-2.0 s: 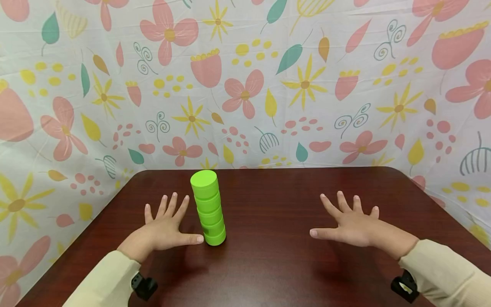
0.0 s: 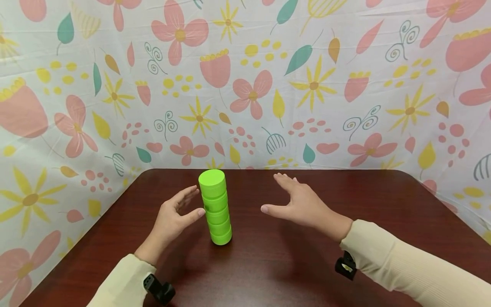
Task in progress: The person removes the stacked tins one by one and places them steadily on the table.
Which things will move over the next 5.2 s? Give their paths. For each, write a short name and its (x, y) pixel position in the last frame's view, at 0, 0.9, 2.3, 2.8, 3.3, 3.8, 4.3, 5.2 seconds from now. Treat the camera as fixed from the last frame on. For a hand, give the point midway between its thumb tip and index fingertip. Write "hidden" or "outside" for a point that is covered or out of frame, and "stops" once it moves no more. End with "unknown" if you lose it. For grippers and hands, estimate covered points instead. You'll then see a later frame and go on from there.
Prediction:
round green tin: (213, 183) (213, 183) (213, 183) (212, 183) (212, 183) (214, 182) (224, 176) (242, 185)
left hand: (208, 198) (214, 201) (219, 202) stops
right hand: (277, 190) (257, 188) (223, 180) (219, 181) (220, 182) (221, 181) (230, 175) (251, 185)

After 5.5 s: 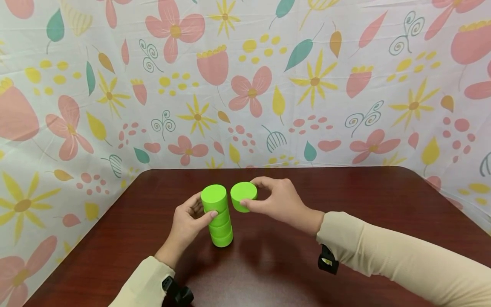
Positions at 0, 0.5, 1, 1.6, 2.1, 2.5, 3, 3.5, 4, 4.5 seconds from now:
round green tin: (244, 196) (250, 207) (250, 220) (249, 224) (252, 228) (253, 230) (257, 232) stops
right hand: (253, 195) (259, 206) (259, 220) (258, 224) (259, 228) (260, 230) (264, 233) (266, 227) (256, 206) (234, 198)

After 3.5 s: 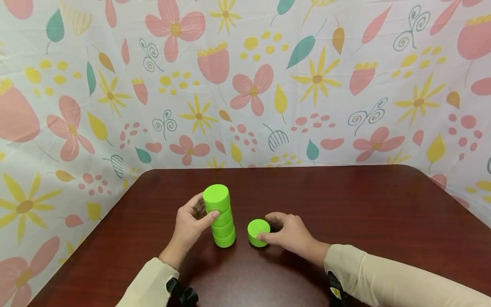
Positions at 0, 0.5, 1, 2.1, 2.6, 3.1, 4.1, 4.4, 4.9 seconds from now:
round green tin: (217, 199) (217, 199) (217, 199) (216, 198) (224, 193) (232, 193) (258, 201) (267, 202) (275, 208)
left hand: (224, 203) (222, 207) (225, 212) stops
right hand: (269, 227) (258, 206) (236, 197) (225, 198) (232, 193) (242, 193) (266, 199) (276, 201) (284, 209)

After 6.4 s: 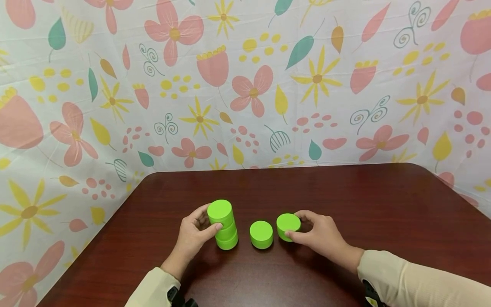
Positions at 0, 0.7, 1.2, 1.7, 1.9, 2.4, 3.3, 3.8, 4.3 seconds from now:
round green tin: (288, 227) (286, 233) (288, 234) (288, 234) (286, 238) stops
right hand: (297, 227) (296, 232) (297, 234) (297, 234) (297, 232) (278, 213) (233, 208) (228, 209) (227, 211)

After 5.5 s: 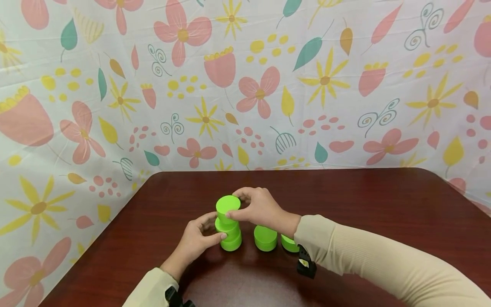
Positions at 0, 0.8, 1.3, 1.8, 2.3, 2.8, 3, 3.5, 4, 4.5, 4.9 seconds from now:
round green tin: (229, 209) (239, 210) (252, 209) (264, 211) (278, 211) (290, 214) (293, 215) (307, 219) (317, 223) (321, 229) (321, 233)
right hand: (237, 208) (247, 208) (261, 206) (272, 209) (285, 210) (298, 211) (301, 212) (314, 214) (322, 219) (326, 224) (328, 229)

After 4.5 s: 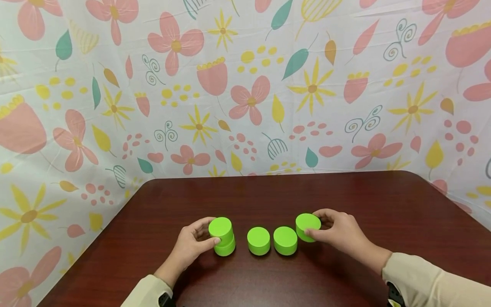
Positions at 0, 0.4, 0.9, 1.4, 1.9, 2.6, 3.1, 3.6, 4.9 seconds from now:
round green tin: (308, 227) (309, 231) (310, 236) (310, 236) (310, 237) (308, 233) stops
right hand: (316, 225) (318, 229) (317, 235) (318, 236) (319, 237) (315, 224) (272, 206) (238, 217) (227, 228)

